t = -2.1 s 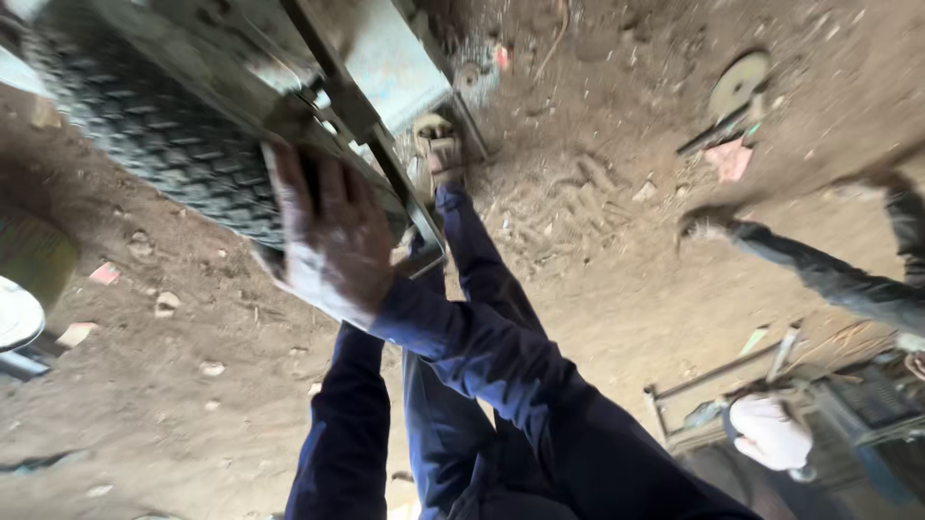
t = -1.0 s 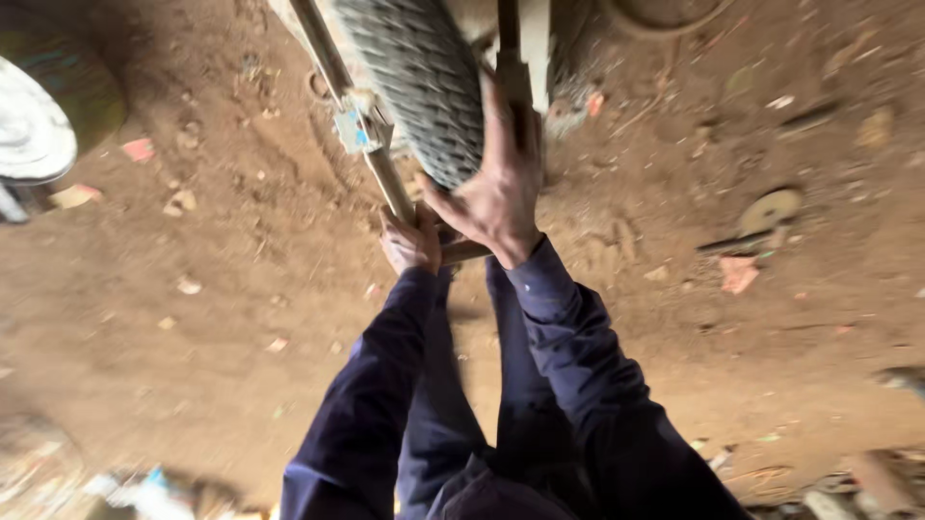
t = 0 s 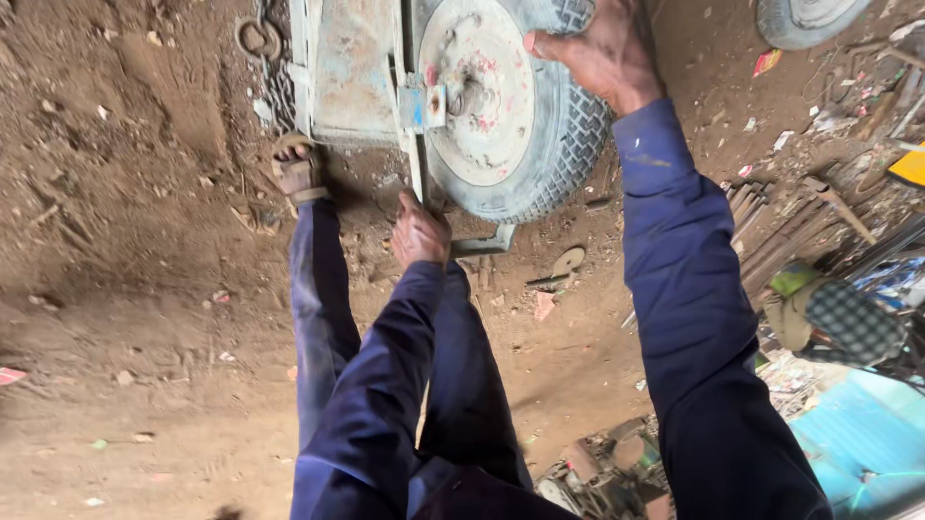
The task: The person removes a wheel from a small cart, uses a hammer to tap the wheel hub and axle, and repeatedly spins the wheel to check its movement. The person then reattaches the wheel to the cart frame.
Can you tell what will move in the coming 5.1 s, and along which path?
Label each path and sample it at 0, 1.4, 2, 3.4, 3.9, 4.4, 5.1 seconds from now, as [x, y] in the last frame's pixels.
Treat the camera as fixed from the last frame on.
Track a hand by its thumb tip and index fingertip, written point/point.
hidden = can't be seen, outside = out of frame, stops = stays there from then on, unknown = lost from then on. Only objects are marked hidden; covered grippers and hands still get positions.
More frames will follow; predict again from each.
cart wheel with treaded tire and red-flecked white hub: [499, 98] [479, 107] [507, 92] hidden [483, 313] [483, 313] [482, 184]
left hand: [428, 206]/[406, 198] [423, 200]/[413, 191] [438, 251]/[428, 234] unknown
right hand: [532, 46]/outside [551, 105]/[610, 46] [517, 107]/[561, 53] unknown

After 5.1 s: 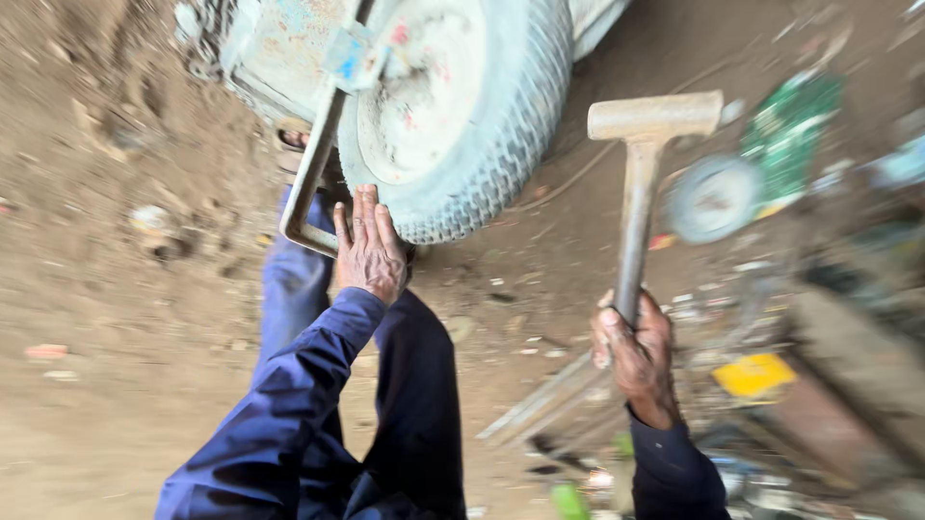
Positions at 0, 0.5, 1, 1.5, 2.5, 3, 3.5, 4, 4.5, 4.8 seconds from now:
cart wheel with treaded tire and red-flecked white hub: [451, 101] [407, 110] [400, 131] [388, 118] [393, 132] [396, 110] [382, 106] [402, 124] [427, 135] [404, 133]
metal hammer: [639, 188] [357, 56] [411, 85] [412, 45] outside [406, 58] [563, 224] [441, 256] [395, 377] [393, 263]
left hand: [388, 237]/[376, 198] [412, 241]/[412, 203] [425, 233]/[426, 192] [423, 229]/[424, 188] [424, 226]/[424, 187] [421, 232]/[424, 193] [411, 241]/[372, 177] [369, 141]/[279, 49] [387, 147]/[298, 54] [381, 142]/[283, 58]
right hand: [603, 310]/[601, 299] [442, 139]/[432, 64] [492, 102]/[481, 60] [461, 66]/outside outside [507, 124]/[497, 76] [503, 306]/[511, 284] [481, 287]/[488, 266] [421, 341]/[448, 323] [419, 276]/[437, 262]

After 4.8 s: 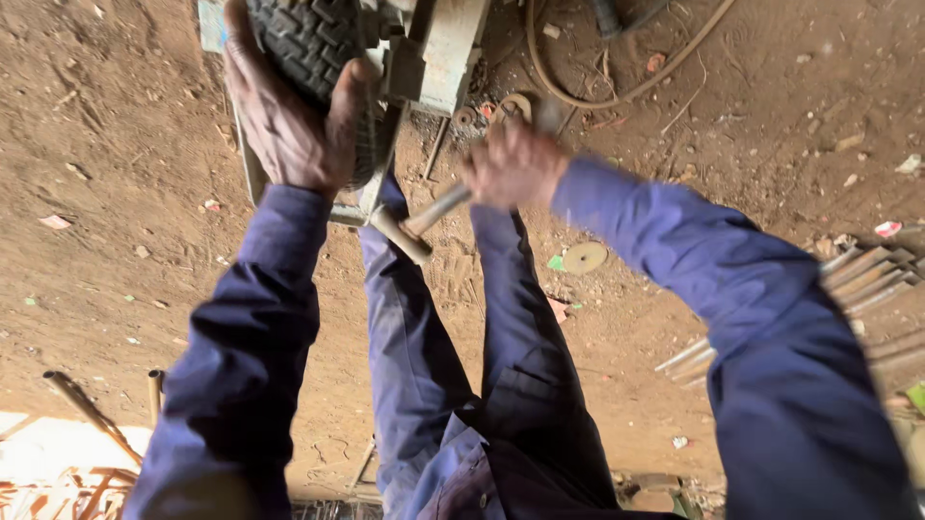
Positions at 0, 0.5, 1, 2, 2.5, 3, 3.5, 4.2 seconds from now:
cart wheel with treaded tire and red-flecked white hub: [311, 61] [299, 47] [291, 48] outside outside outside outside [343, 15]
metal hammer: [437, 212] [443, 235] [579, 119] [572, 138] [564, 166] [573, 169] [720, 22] outside
left hand: [358, 80]/[234, 14] [346, 75]/[213, 12] [338, 90]/outside [375, 42]/outside [465, 102]/[331, 7] [464, 109]/[372, 26] [475, 120]/[400, 55] [426, 105]/[403, 56]
right hand: [465, 223]/[485, 204] [485, 256]/[510, 256] [557, 167]/[557, 182] [564, 178]/[564, 185] [558, 195]/[557, 200] [557, 192]/[560, 195] [642, 127]/[647, 115] outside

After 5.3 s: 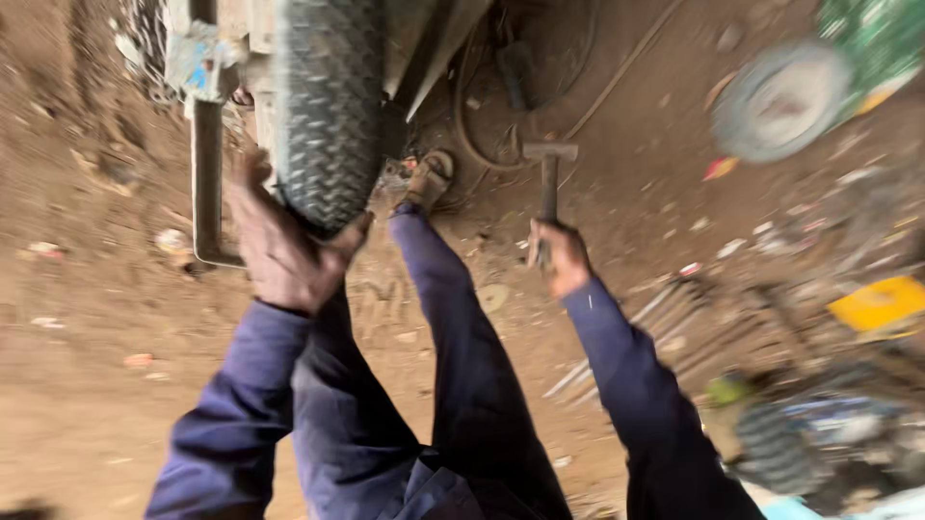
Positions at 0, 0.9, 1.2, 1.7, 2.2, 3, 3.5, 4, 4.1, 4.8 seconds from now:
cart wheel with treaded tire and red-flecked white hub: [330, 108] [377, 62] [368, 57] [358, 63] [415, 101] [411, 115] [404, 113] [432, 115] [435, 102] [438, 129]
metal hammer: [549, 185] [536, 159] stops
small silver wrench: hidden hidden [363, 76] [488, 167] [550, 181] stops
left hand: [365, 210]/[254, 146] [405, 122]/[292, 52] [399, 123]/[287, 49] [388, 119]/[280, 38] [456, 155]/[372, 80] [337, 178]/[318, 180] [335, 167]/[308, 167] [337, 167]/[318, 179] [337, 164]/[319, 180] [340, 188]/[319, 188]
right hand: [536, 229]/[537, 237] [403, 60]/[382, 31] [405, 76]/[413, 62] [516, 175]/[517, 178] [500, 203]/[506, 185] [450, 194]/[475, 142] [461, 147]/[478, 93] [498, 159]/[506, 120] [500, 159]/[505, 116] [502, 123]/[488, 109]

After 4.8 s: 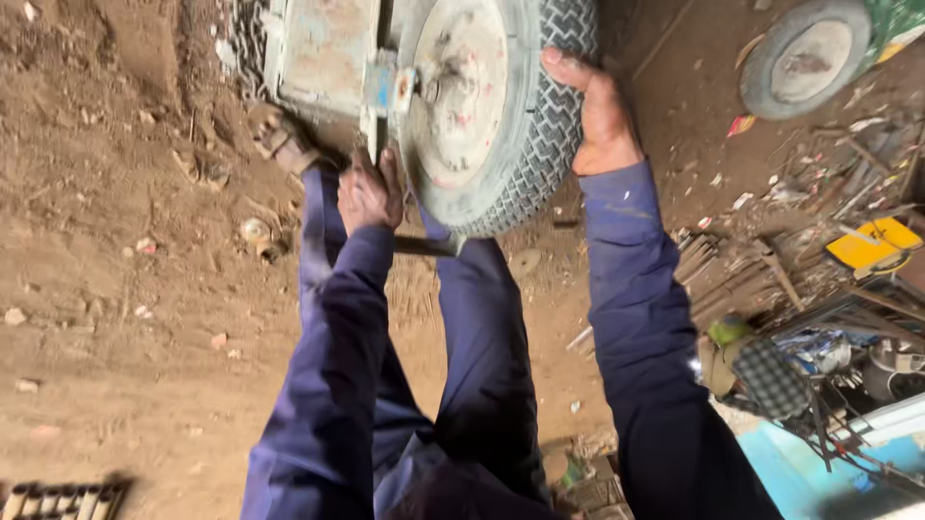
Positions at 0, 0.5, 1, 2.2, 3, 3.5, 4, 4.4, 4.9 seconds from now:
cart wheel with treaded tire and red-flecked white hub: [491, 98] [490, 99] [464, 83] [486, 84] [526, 108] [138, 203] [103, 195] [120, 272] [99, 275]
left hand: [391, 162]/[368, 164] [452, 213]/[421, 179] [480, 198]/[452, 156] [562, 207]/[527, 130] [528, 311]/[491, 201] [222, 307]/[120, 245] [170, 254]/[104, 218] [119, 297]/[92, 278] [155, 303]/[75, 294]
right hand: [555, 89]/[537, 77] [550, 64]/[538, 55] [510, 77]/[586, 25] [575, 87]/[618, 30] [575, 166]/[667, 35] [357, 391]/[344, 320] [490, 389]/[504, 367] [496, 451]/[519, 436] [270, 347]/[288, 313]

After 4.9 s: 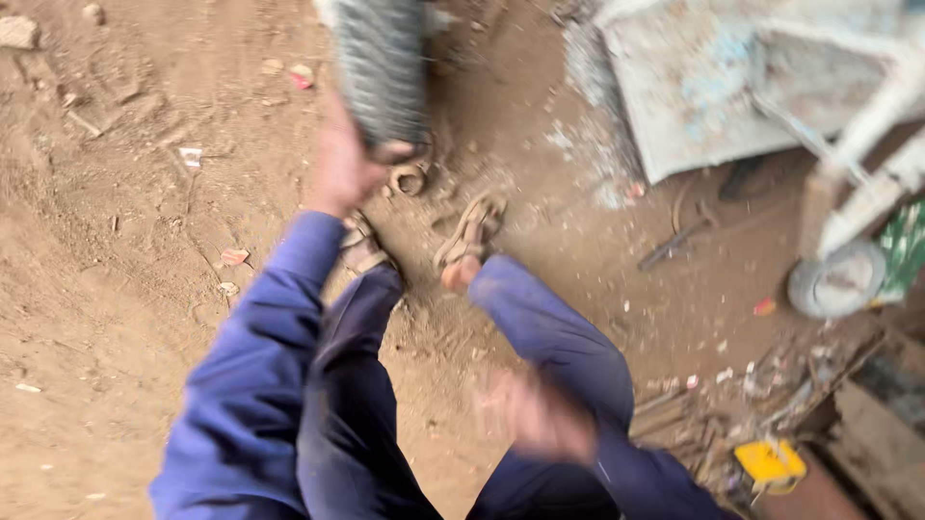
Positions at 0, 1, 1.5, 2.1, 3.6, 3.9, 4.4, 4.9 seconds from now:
cart wheel with treaded tire and red-flecked white hub: [379, 69] outside outside outside outside stops
left hand: [401, 142]/[328, 72] outside outside outside outside outside outside outside
right hand: [510, 267]/[540, 242] [262, 13]/outside outside outside outside outside outside outside

